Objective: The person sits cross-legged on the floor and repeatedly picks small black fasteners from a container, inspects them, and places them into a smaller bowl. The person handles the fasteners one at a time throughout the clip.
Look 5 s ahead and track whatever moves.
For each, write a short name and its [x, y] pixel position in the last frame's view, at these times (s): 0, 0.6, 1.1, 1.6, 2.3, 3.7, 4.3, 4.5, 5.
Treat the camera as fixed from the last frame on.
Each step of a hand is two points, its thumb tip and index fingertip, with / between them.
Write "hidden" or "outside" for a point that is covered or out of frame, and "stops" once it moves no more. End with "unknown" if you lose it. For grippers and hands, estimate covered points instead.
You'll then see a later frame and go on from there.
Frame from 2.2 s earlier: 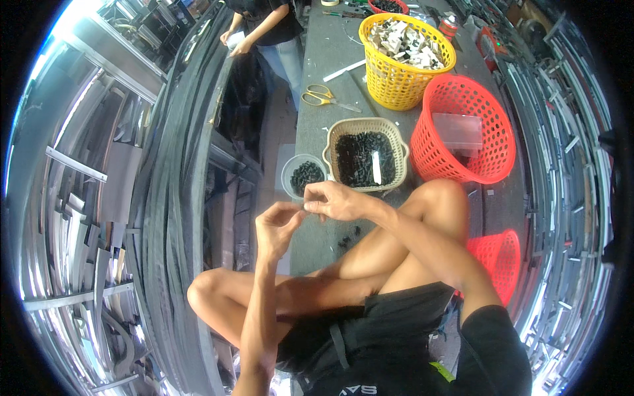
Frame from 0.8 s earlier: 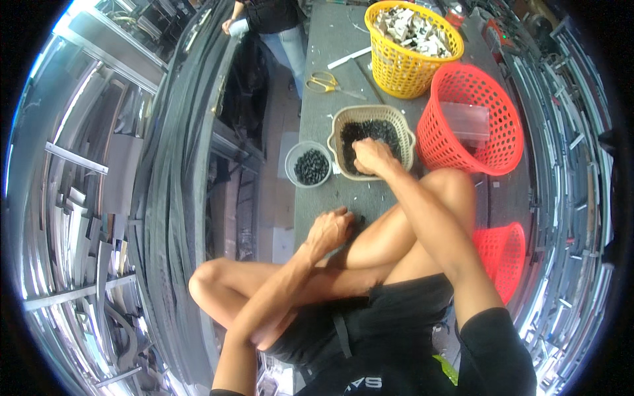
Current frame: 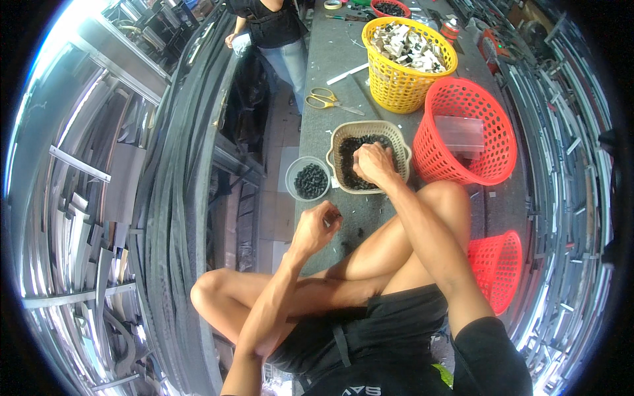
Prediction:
small black fastener: [338, 216] [336, 211] [335, 210] [333, 203] [304, 184] [300, 186] [303, 191] stops
left hand: [339, 220]/[335, 215] [338, 217]/[336, 209] [336, 215]/[335, 207] [330, 204]/[329, 198] [306, 189]/[302, 182] [297, 185]/[299, 178] [302, 191]/[303, 189] stops
right hand: [358, 167]/[359, 164] [355, 161]/[358, 159] [357, 157]/[358, 152] [347, 157]/[348, 154] [310, 184]/[311, 181] [357, 200]/[363, 204] [359, 173]/[362, 167] [359, 175]/[359, 170] [350, 153]/[351, 147]

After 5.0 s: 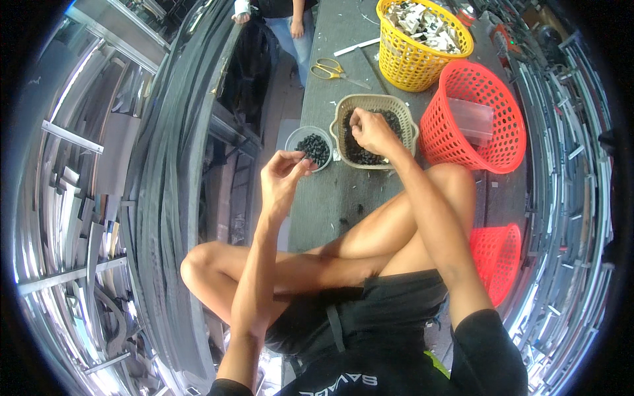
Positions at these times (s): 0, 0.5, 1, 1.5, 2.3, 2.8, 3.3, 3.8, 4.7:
right hand: [354, 126]/[355, 120] [313, 150]/[315, 152] [313, 152]/[317, 153] [336, 142]/[340, 143] [317, 156]/[322, 156] [340, 168]/[341, 167] [324, 156]/[324, 157] [319, 162]/[321, 161] [311, 161]/[317, 161]

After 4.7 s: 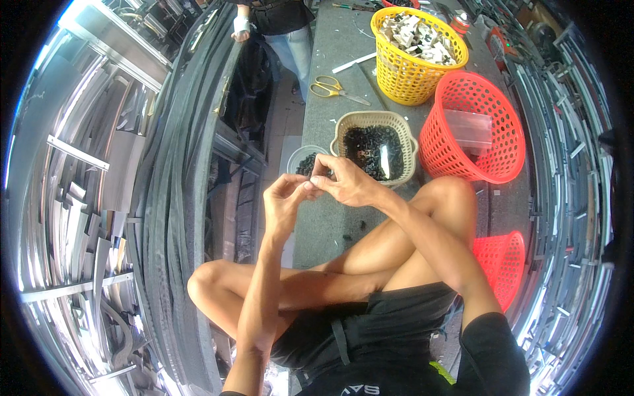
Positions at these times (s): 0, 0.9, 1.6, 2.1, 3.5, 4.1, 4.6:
small black fastener: [363, 226] [363, 226] hidden hidden [311, 171] stops
left hand: [310, 182]/[310, 181] [306, 177]/[305, 172] [354, 223]/[359, 214] [358, 223]/[362, 218] [312, 176]/[309, 171] [311, 177]/[308, 171] [310, 176]/[305, 169]
right hand: [313, 181]/[318, 181] [352, 151]/[342, 145] [349, 142]/[343, 137] [347, 156]/[346, 160] [315, 169]/[313, 165] stops

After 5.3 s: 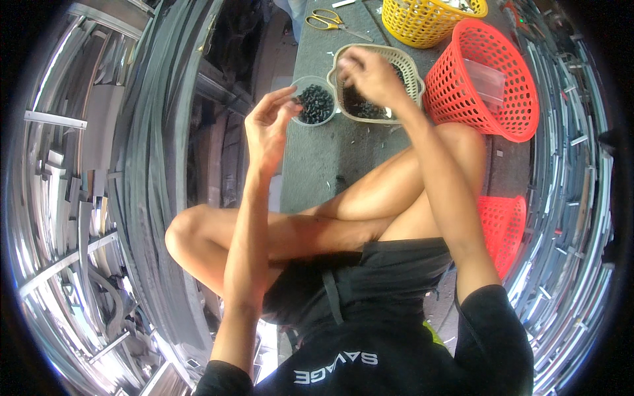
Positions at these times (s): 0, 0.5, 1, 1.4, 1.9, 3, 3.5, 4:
left hand: [293, 103]/[293, 91] [281, 97]/[285, 94] [289, 106]/[293, 100] [294, 108]/[296, 105] [300, 108]/[299, 107] [296, 105]/[298, 104] [301, 106]/[303, 100] [296, 103]/[296, 99]
right hand: [340, 66]/[341, 67] [369, 88]/[368, 81] [369, 99]/[369, 88] [364, 97]/[365, 89] [370, 91]/[371, 84] [367, 86]/[364, 86] [365, 91]/[365, 86] [363, 73]/[369, 69]

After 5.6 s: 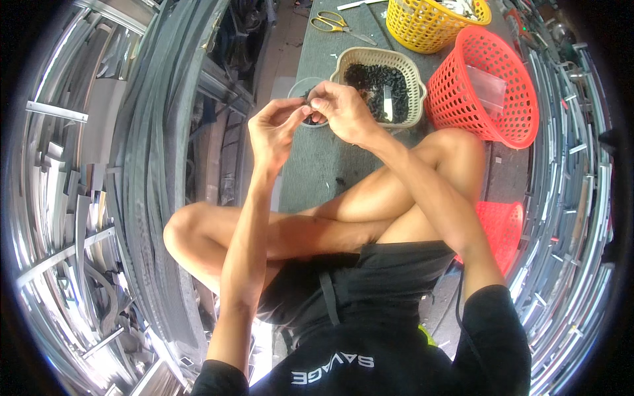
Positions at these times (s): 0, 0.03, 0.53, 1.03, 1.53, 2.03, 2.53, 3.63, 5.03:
small black fastener: [340, 181] [340, 181] [340, 181] [340, 168] [339, 155] [332, 132] [331, 130] [329, 128] [310, 102]
left hand: [307, 108]/[302, 101] [308, 109]/[303, 101] [310, 108]/[307, 95] [340, 176]/[344, 167] [342, 161]/[344, 155] [333, 139]/[335, 129] [333, 135]/[334, 125] [330, 131]/[331, 121] [311, 107]/[306, 102]
right hand: [310, 100]/[307, 103] [310, 100]/[308, 103] [328, 121]/[335, 126] [370, 82]/[372, 74] [370, 95]/[369, 85] [362, 78]/[360, 77] [370, 94]/[369, 89] [367, 77]/[356, 76] [315, 99]/[314, 96]

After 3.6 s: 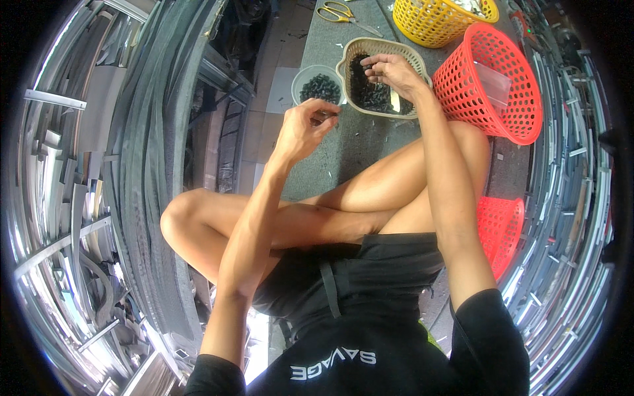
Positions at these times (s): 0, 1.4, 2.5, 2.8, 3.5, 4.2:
small black fastener: [335, 115] [316, 88] [314, 87] [317, 90] [311, 91] [307, 86]
left hand: [334, 119]/[335, 109] [317, 94]/[311, 89] [313, 94]/[306, 85] [315, 97]/[312, 85] [309, 92]/[310, 89] [302, 88]/[307, 84]
right hand: [372, 67]/[362, 66] [321, 86]/[319, 83] [318, 87]/[318, 89] [335, 72]/[337, 77] [380, 85]/[379, 74] [355, 50]/[358, 51]

